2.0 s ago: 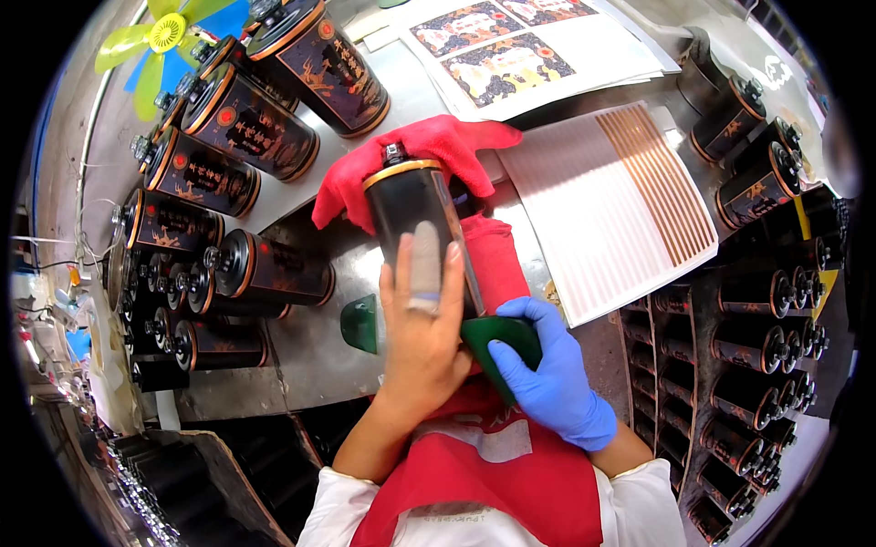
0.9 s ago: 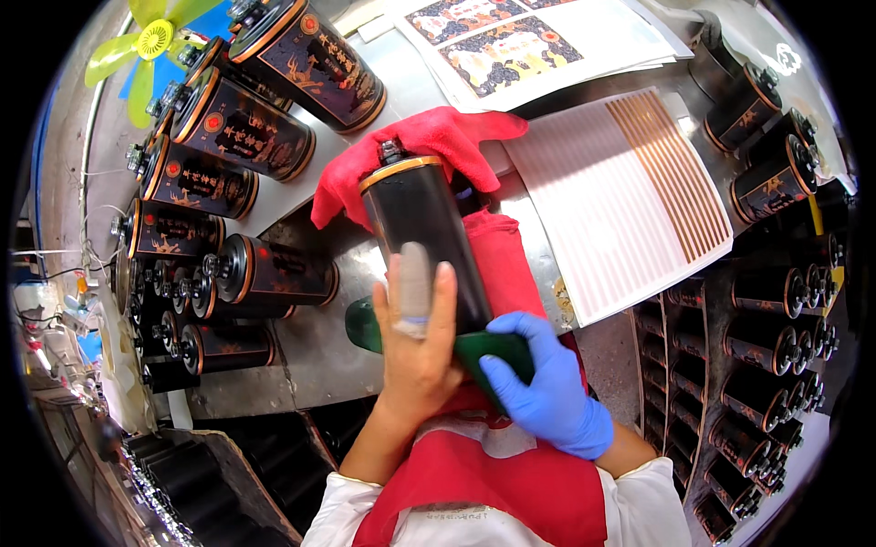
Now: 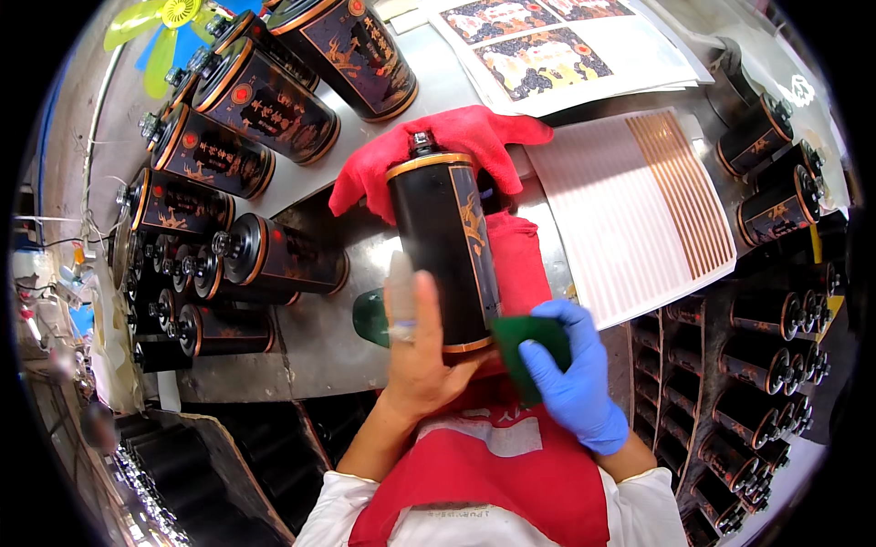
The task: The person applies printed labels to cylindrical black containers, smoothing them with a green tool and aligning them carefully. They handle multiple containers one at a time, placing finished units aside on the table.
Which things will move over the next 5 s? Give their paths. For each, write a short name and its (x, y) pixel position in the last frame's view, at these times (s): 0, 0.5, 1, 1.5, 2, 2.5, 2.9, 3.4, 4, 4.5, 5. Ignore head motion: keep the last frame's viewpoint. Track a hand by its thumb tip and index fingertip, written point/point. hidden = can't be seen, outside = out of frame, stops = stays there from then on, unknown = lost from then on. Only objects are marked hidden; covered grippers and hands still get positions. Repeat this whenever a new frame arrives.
black bottle with label and copper bands: (443, 250) (469, 244) (454, 270) (185, 389) (195, 376) (204, 365) stops
black cylindrical bottle: hidden (160, 357) (160, 357) (160, 357) (160, 357) (160, 357) (160, 357) (164, 354) (104, 370) (447, 275) (454, 250)
green scraper: (528, 347) (563, 207) (480, 166) (182, 380) (195, 352) (229, 334) (291, 352) (405, 375) (561, 386) (646, 377) (614, 137)
left hand: (476, 333)/(409, 270) (495, 354)/(428, 278) (450, 368)/(391, 337) (278, 447)/(236, 449) (132, 417)/(114, 423) (124, 365)/(108, 372) (116, 313)/(113, 313) (145, 345)/(142, 351) (52, 394)/(52, 389) (439, 143)/(416, 164) (455, 277)/(406, 207)
right hand: (526, 346)/(540, 309) (519, 130)/(518, 141) (396, 173)/(414, 161) (153, 379)/(153, 361) (169, 366)/(173, 354) (206, 334)/(199, 318) (295, 301)/(299, 275) (479, 241)/(476, 235) (501, 335)/(483, 306) (622, 329)/(614, 311) (608, 79)/(592, 58)

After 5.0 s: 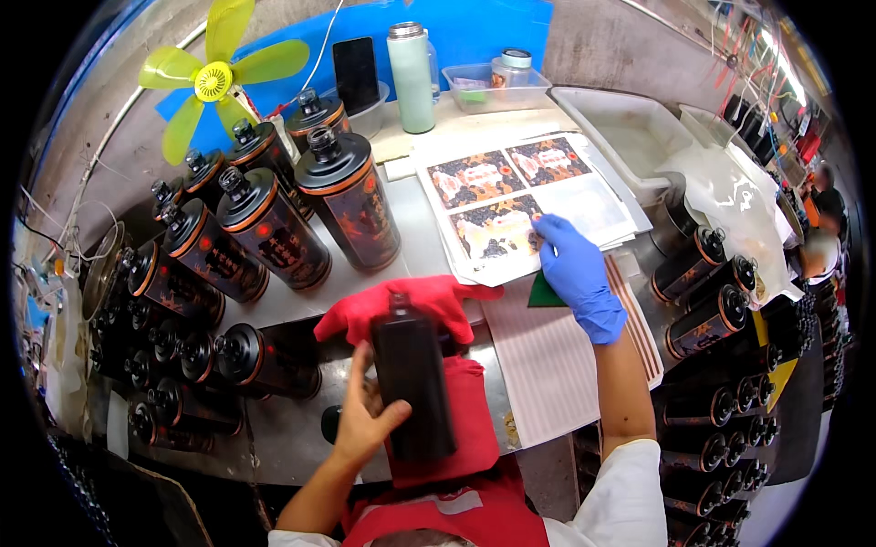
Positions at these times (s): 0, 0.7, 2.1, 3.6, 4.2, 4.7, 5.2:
green scraper: (546, 291) (574, 312) (474, 384) (491, 445) (489, 442) (482, 440) (430, 441)
dark printed label: (497, 227) (545, 253) (416, 394) (420, 384) (422, 384) (410, 387) (376, 374)
left hand: (413, 406)/(375, 345) (425, 406)/(396, 351) (374, 351)/(377, 352) (399, 408)/(367, 356) (397, 392)/(388, 342) (386, 409)/(375, 361) (376, 406)/(370, 391)
right hand: (547, 243)/(537, 223) (579, 260)/(586, 257) (444, 337)/(447, 336) (455, 409)/(463, 407) (455, 406)/(464, 406) (436, 398)/(441, 399) (370, 405)/(367, 350)

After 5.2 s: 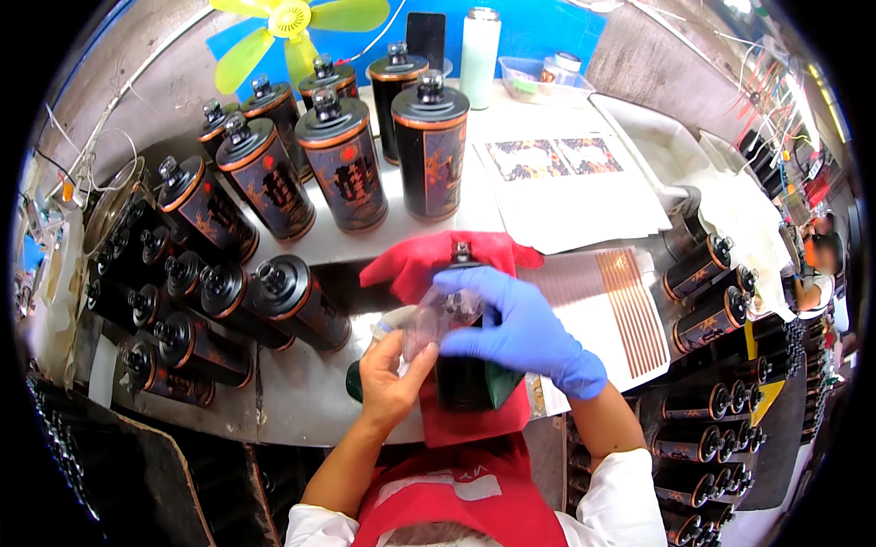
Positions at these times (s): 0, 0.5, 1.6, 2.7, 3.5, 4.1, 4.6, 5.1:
green scraper: (501, 383) (585, 325) (552, 237) (546, 226) (590, 215) (565, 255) (626, 197) (633, 218)
dark printed label: (441, 317) (525, 265) (509, 185) (522, 163) (542, 166) (525, 187) (536, 186) (536, 186)
dark printed label: (587, 155) (587, 155) (587, 155) (587, 155) (587, 155) (587, 155) (591, 162) (610, 167)
left hand: (432, 353)/(427, 337) (422, 329)/(417, 311) (430, 299)/(427, 292) (410, 308)/(410, 302) (416, 308)/(414, 303) (407, 316)/(407, 311) (390, 317)/(388, 311) (401, 337)/(398, 329)
right hand: (447, 340)/(446, 287) (549, 267)/(541, 261) (522, 193)/(522, 178) (522, 182)/(527, 177) (563, 180)/(562, 173) (541, 203)/(537, 190) (615, 167)/(627, 177) (625, 161)/(626, 152)

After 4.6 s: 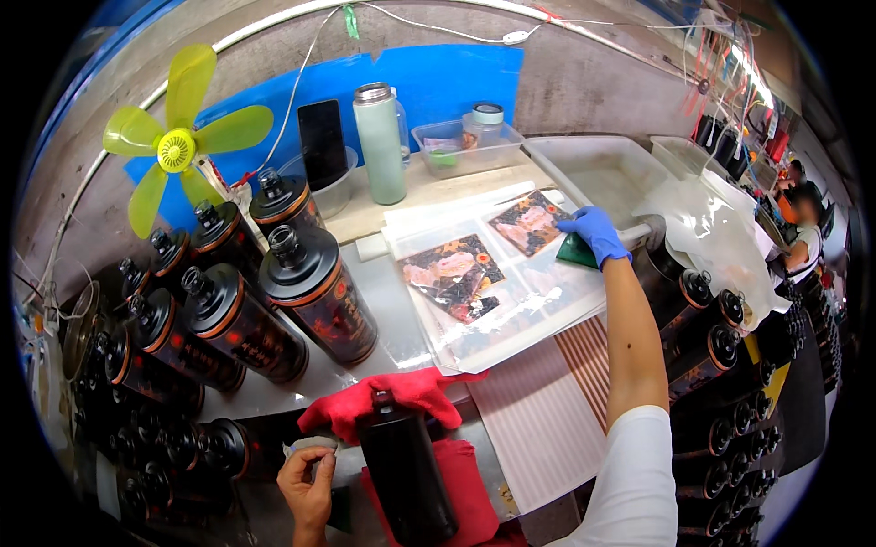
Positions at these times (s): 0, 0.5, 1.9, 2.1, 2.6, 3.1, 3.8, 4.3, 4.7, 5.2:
green scraper: (576, 252) (576, 308) (476, 470) (458, 523) (457, 542) (496, 536) (467, 487) (491, 545) (493, 543) (495, 531)
dark printed label: (530, 223) (535, 259) (413, 478) (400, 481) (407, 476) (411, 476) (410, 477) (414, 476) (418, 474) (428, 465)
left hand: (332, 458)/(329, 452) (340, 483)/(336, 477) (355, 442)/(348, 428) (398, 494)/(351, 439) (420, 505)/(374, 441) (401, 504)/(371, 449) (406, 503)/(375, 450) (420, 499)/(398, 448) (420, 503)/(396, 445) unknown
right hand: (557, 222)/(574, 228) (555, 244)/(557, 228) (439, 420)/(443, 406) (429, 493)/(442, 422) (423, 519)/(445, 441) (466, 492)/(461, 483) (455, 424)/(450, 443) (452, 509)/(458, 510) (456, 511)/(463, 512) (460, 494)/(457, 477)

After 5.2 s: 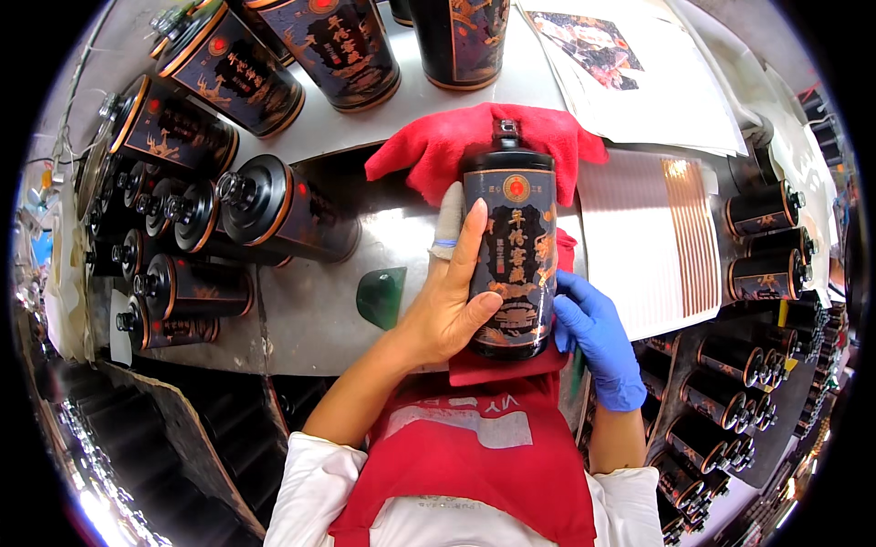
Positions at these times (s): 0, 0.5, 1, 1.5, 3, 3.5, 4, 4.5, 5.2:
green scraper: (575, 362) (582, 365) (550, 373) (584, 296) (571, 252) (571, 272) (573, 281) (577, 231) (537, 218)
rounded green scraper: (381, 297) (381, 297) (381, 297) (381, 297) (454, 241) (455, 272) (456, 293) (421, 278) (391, 300)
right hand: (551, 301)/(544, 279) (540, 311)/(536, 271) (509, 312)/(552, 209) (580, 224)/(552, 212) (571, 230)/(576, 213) (567, 256)/(576, 237) (576, 273)/(592, 242) (577, 236)/(595, 216) (560, 235)/(569, 222)

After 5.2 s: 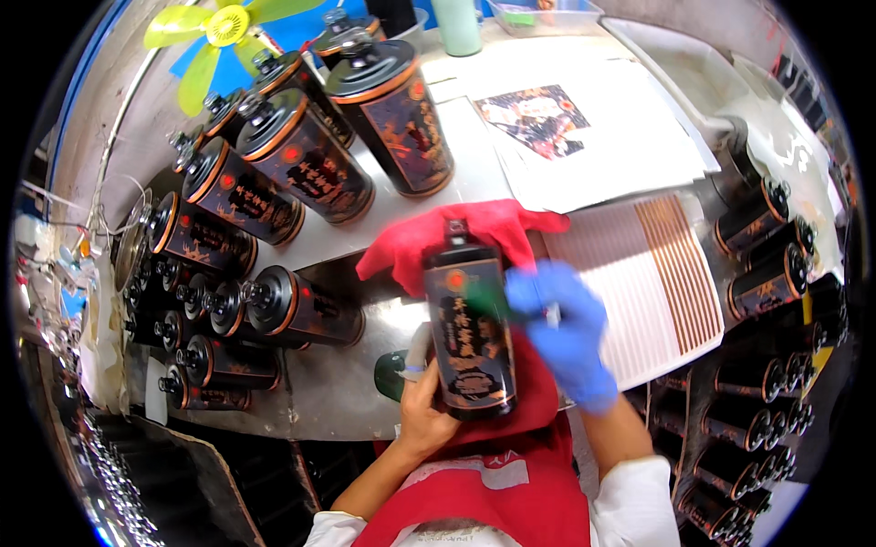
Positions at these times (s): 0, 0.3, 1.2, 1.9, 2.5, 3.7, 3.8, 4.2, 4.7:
green scraper: (490, 298) (496, 364) (474, 271) (494, 440) (667, 399) (696, 297) (689, 287) (687, 276) (685, 275)
dark printed label: (471, 334) (478, 337) (493, 333) (476, 330) (468, 328) (494, 335) stops
left hand: (479, 390)/(460, 346) (470, 401)/(441, 358) (478, 405)/(447, 368) (484, 411)/(419, 332) (468, 404)/(423, 341) (426, 286)/(425, 280) (428, 279)/(427, 273) (438, 266)/(435, 268) (433, 266)/(425, 259)
right hand: (516, 309)/(516, 297) (512, 369)/(509, 332) (517, 292)/(484, 284) (529, 453)/(524, 429) (676, 359)/(671, 364) (655, 239)/(659, 248) (655, 229)/(656, 239) stops

